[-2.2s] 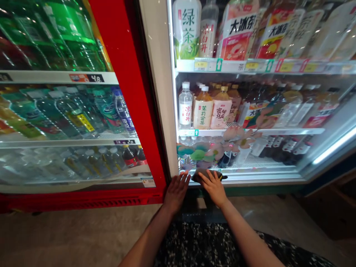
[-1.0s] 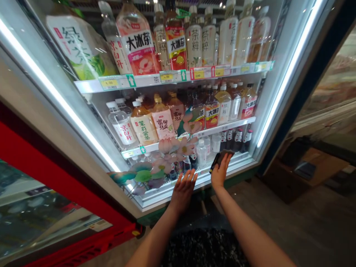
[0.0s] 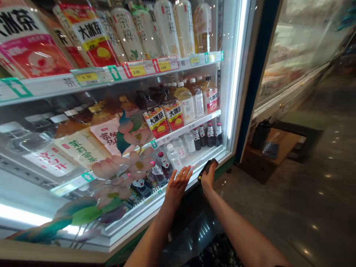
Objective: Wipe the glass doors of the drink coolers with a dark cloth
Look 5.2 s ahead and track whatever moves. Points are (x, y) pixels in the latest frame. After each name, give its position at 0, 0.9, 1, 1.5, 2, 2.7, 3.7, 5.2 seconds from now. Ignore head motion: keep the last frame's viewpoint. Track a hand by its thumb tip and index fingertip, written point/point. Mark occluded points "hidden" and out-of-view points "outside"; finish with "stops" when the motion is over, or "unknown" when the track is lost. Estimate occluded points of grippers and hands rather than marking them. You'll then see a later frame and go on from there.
dark gray cleaning cloth: (207, 170) (221, 158) (226, 150) (231, 146) (222, 155) (206, 168) (193, 184) (125, 235)
left hand: (181, 181)/(193, 172) (178, 182)/(193, 172) (178, 182)/(193, 171) (177, 180)/(193, 170) (179, 179)/(193, 170) (178, 181)/(194, 171) (167, 199)/(180, 189) outside/(115, 250)
right hand: (206, 170)/(216, 158) (222, 158)/(228, 146) (224, 154)/(230, 143) (228, 149)/(235, 140) unknown

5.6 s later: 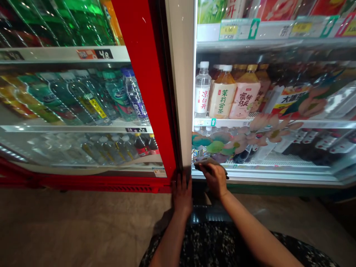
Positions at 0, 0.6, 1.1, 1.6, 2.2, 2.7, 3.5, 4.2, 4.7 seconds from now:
dark gray cleaning cloth: (208, 167) (197, 177) (192, 165) (187, 154) (185, 101) (175, 4) hidden hidden hidden
left hand: (191, 196)/(191, 176) (180, 195)/(181, 177) (181, 193)/(180, 173) (183, 192)/(179, 176) (186, 157)/(181, 136) (188, 112)/(181, 84) (188, 67)/outside unknown
right hand: (209, 172)/(200, 167) (196, 181)/(187, 178) (189, 173)/(181, 169) (188, 161)/(175, 157) (187, 113)/(168, 110) (179, 39)/(147, 26) unknown

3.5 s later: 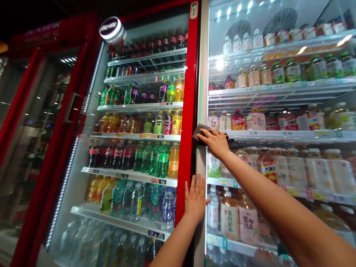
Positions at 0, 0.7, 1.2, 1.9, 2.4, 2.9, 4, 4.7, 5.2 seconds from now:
dark gray cleaning cloth: (205, 133) (203, 125) (204, 115) (201, 80) (199, 65) (196, 57) (198, 48) (201, 77) (200, 95)
left hand: (210, 198)/(205, 178) (208, 158)/(201, 142) (206, 147)/(201, 132) (206, 116)/(203, 104) (202, 103)/(202, 92) (193, 90)/(196, 78) (194, 89)/(191, 71) (193, 99)/(191, 83) (192, 108)/(191, 91)
right hand: (206, 139)/(198, 135) (201, 133)/(195, 128) (203, 120)/(196, 117) (202, 84)/(194, 82) (201, 68)/(193, 67) (200, 62)/(192, 59) (200, 56)/(194, 51) (201, 85)/(194, 78) (201, 101)/(193, 95)

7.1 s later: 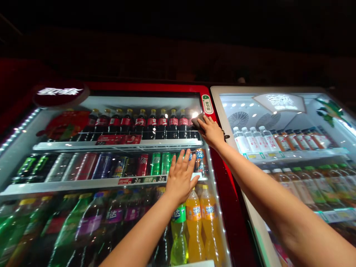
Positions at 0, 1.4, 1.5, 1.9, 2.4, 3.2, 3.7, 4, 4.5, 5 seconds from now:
dark gray cleaning cloth: (201, 122) (183, 129) (173, 132) (176, 132) (160, 134) (153, 144) (143, 148) (123, 143) (125, 140) (123, 139)
left hand: (198, 175)/(196, 155) (156, 190)/(156, 169) (156, 190)/(156, 169) (157, 191)/(157, 170) (142, 198)/(144, 175) (96, 195)/(101, 174) (95, 196)/(97, 174) (94, 196)/(97, 175) (95, 198)/(101, 176) (64, 208)/(70, 185)
right hand: (198, 131)/(196, 120) (181, 140)/(177, 130) (169, 141)/(166, 132) (173, 142)/(170, 130) (156, 144)/(154, 133) (151, 155)/(150, 144) (143, 159)/(138, 148) (123, 154)/(119, 142) (123, 150)/(121, 137) (119, 150)/(120, 137)

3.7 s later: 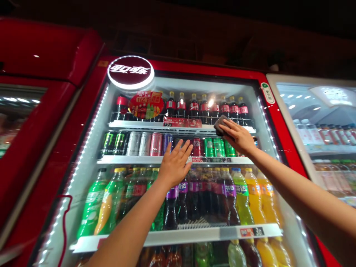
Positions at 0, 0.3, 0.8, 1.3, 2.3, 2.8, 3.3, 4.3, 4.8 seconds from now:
dark gray cleaning cloth: (224, 125) (204, 120) (203, 118) (200, 116) (182, 119) (170, 114) (161, 120) (143, 123) (126, 126)
left hand: (191, 162)/(194, 145) (191, 162)/(195, 145) (192, 164)/(194, 147) (171, 169)/(176, 151) (156, 171)/(159, 154) (155, 172)/(159, 154) (156, 173)/(159, 155) (102, 185)/(109, 166) (104, 187)/(108, 167)
right hand: (223, 135)/(217, 126) (204, 130)/(199, 119) (200, 126)/(196, 114) (196, 126)/(194, 114) (180, 128)/(175, 117) (168, 121)/(164, 113) (159, 127)/(155, 119) (141, 131)/(138, 124) (125, 134)/(121, 126)

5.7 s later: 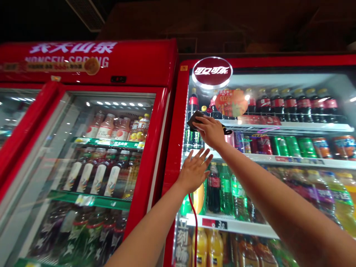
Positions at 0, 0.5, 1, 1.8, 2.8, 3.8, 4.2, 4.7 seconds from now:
dark gray cleaning cloth: (198, 121) (191, 112) (178, 116) (182, 123) (206, 125) (250, 132) (257, 126) (287, 130)
left hand: (210, 172)/(213, 156) (193, 173)/(197, 157) (193, 174)/(197, 158) (193, 173)/(196, 158) (192, 172)/(196, 155) (232, 177)/(237, 159) (250, 169)/(253, 151) (271, 176)/(273, 157)
right hand: (198, 128)/(192, 124) (186, 120)/(182, 113) (175, 122)/(169, 119) (182, 130)/(175, 124) (205, 135)/(197, 126) (247, 142)/(239, 130) (256, 138)/(247, 126) (284, 140)/(277, 127)

